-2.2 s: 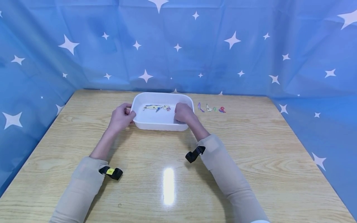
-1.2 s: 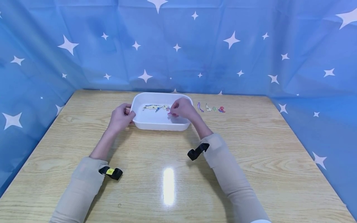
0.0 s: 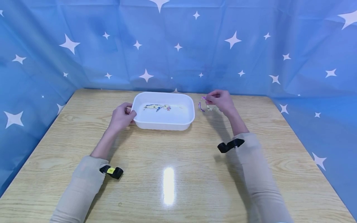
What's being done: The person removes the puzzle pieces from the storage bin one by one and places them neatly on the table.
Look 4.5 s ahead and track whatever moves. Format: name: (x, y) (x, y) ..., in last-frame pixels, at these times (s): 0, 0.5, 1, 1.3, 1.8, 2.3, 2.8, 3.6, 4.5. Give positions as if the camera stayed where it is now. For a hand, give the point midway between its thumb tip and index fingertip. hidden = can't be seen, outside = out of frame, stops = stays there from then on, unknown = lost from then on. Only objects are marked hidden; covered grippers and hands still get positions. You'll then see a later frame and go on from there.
small purple puzzle piece: (205, 98) (222, 104) (231, 109) (232, 109) (232, 110) hidden hidden (231, 110) (231, 110)
right hand: (211, 96) (230, 103) (239, 108) (240, 109) (241, 108) (233, 101) (216, 95) (187, 98) (179, 106)

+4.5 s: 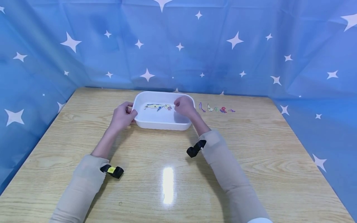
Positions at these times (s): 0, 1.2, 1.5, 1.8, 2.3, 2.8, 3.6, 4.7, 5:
tiny cream puzzle piece: hidden hidden hidden hidden (172, 106) (178, 101) (199, 102) (204, 118) (205, 119)
right hand: (180, 106) (177, 112) (176, 110) (175, 110) (177, 105) (182, 102) (204, 101) (210, 117) (211, 115)

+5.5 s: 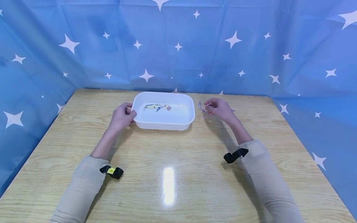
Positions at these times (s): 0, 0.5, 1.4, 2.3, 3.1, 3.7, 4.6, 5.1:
small pink and blue puzzle piece: (168, 108) (168, 108) (168, 108) hidden (167, 112) (177, 104) (201, 109) (209, 118)
right hand: (210, 106) (200, 96) (174, 106) (172, 112) (172, 112) (183, 105) (207, 109) (215, 117)

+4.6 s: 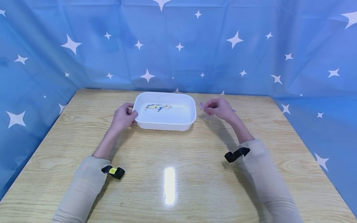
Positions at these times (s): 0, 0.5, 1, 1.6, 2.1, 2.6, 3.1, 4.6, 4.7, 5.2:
small pink and blue puzzle piece: (202, 109) (211, 118) stops
right hand: (209, 109) (216, 117) (219, 117) (216, 104) (202, 98) (184, 99) (175, 102) (172, 111) (173, 111) (176, 106)

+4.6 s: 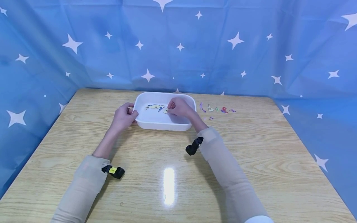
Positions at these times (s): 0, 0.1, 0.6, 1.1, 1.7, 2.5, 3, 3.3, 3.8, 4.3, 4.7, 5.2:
small pale yellow puzzle piece: (166, 111) (167, 111) (171, 105) (178, 101) (195, 99) (214, 110) (218, 118) stops
right hand: (172, 111) (173, 111) (177, 106) (184, 101) (201, 99) (222, 111) (225, 117) (226, 117) (223, 111) (211, 100) (195, 98) (178, 102)

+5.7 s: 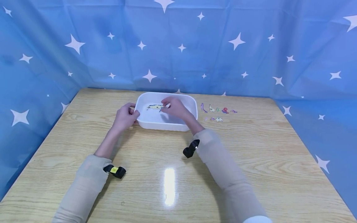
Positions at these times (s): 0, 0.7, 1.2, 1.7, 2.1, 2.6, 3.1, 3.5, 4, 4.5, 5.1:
large yellow and blue puzzle piece: (156, 107) (157, 109) (158, 108) (167, 103) (175, 101) (195, 103) (218, 110) (228, 118) (231, 122) stops
right hand: (166, 106) (164, 111) (164, 109) (174, 104) (183, 103) (203, 105) (226, 112) (236, 119) (238, 123) (240, 121) (229, 111)

